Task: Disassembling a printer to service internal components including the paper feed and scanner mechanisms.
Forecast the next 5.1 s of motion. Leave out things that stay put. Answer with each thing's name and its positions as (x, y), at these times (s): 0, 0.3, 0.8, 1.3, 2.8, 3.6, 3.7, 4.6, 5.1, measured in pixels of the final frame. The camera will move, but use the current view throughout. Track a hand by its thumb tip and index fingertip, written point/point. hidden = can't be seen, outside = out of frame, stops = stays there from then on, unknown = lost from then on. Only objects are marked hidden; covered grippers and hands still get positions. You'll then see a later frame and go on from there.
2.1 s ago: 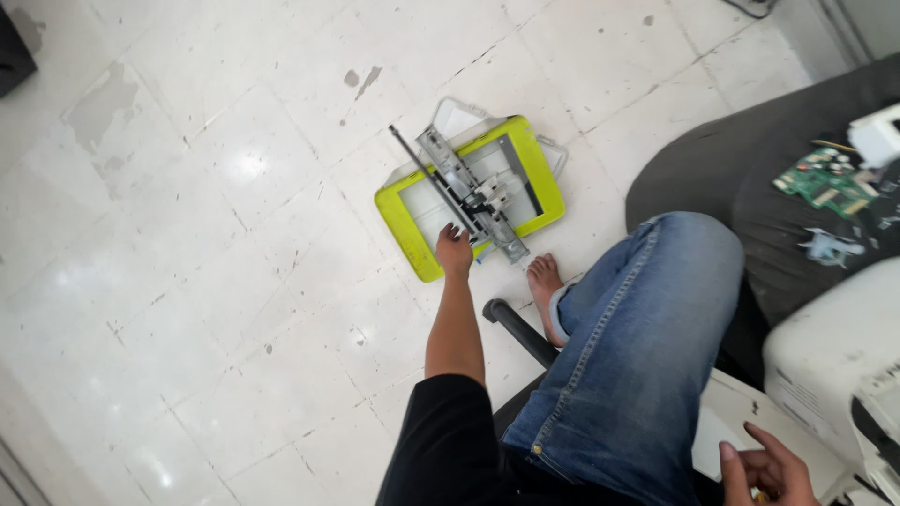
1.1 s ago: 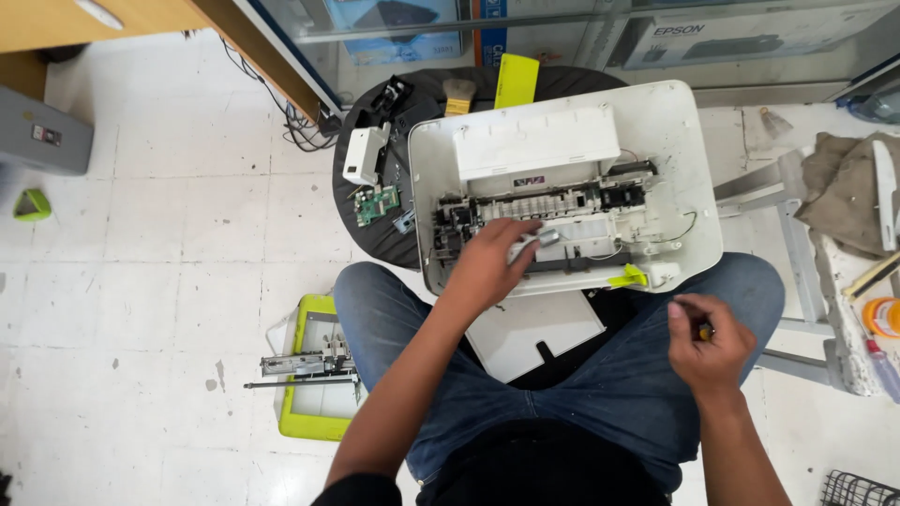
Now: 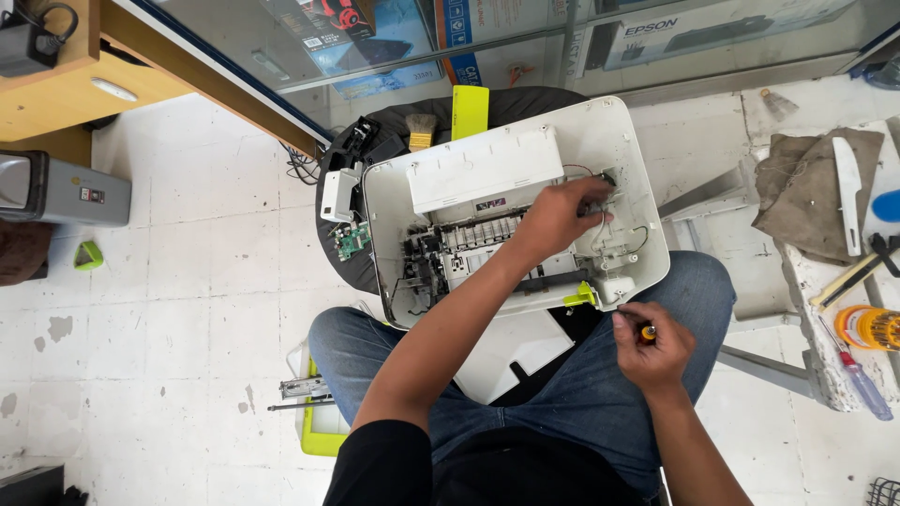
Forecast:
open white printer body: (509, 214) (509, 214) (509, 214) (518, 214) (532, 212) (535, 223) (534, 225) (514, 222) (512, 216)
yellow and red screwdriver: (647, 333) (650, 333) (674, 338) (689, 334) (519, 286) hidden hidden (653, 231) (668, 255)
left hand: (606, 216)/(609, 186) (616, 235)/(619, 212) (559, 225)/(566, 190) (446, 295)/(442, 274) (384, 304)/(366, 280) (387, 312)/(367, 290) (386, 313)/(366, 290) (403, 296)/(370, 270) (530, 244)/(534, 232)
right hand: (614, 310)/(620, 307) (618, 311)/(622, 309) (652, 314)/(654, 312) (695, 301)/(690, 303) (505, 298)/(509, 283) (497, 272)/(503, 258) (488, 273)/(492, 258) (638, 190)/(656, 193) (677, 221)/(679, 224)

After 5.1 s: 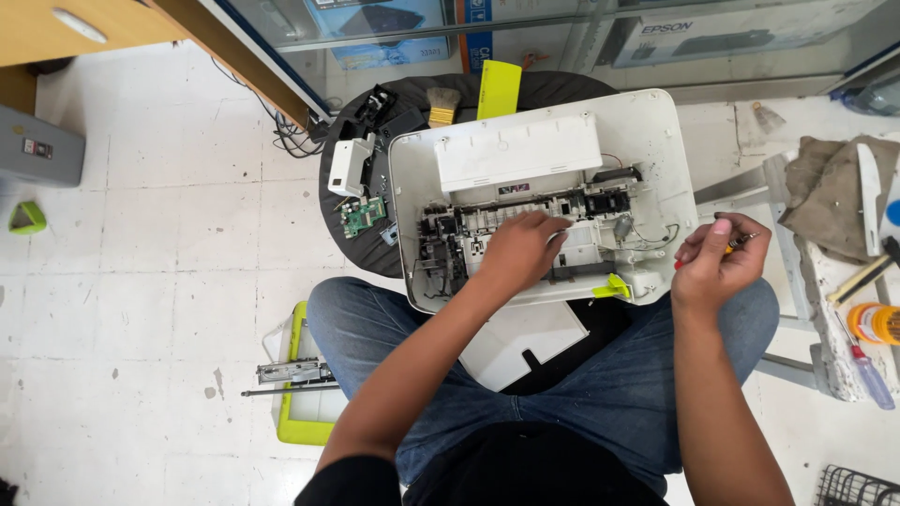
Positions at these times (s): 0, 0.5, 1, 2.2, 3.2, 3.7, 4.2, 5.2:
yellow and red screwdriver: (710, 253) (717, 257) (722, 257) (659, 226) hidden hidden hidden hidden
left hand: (563, 235)/(567, 223) (594, 216)/(593, 200) (597, 214)/(593, 197) (557, 223)/(557, 188) (460, 239)/(456, 226) (459, 236)/(454, 226) stops
right hand: (725, 220)/(722, 223) (728, 226)/(719, 226) (730, 229)/(719, 227) (635, 215)/(637, 207) (612, 208)/(609, 197) (613, 206)/(608, 195) (622, 209)/(609, 197) (622, 213)/(617, 195)

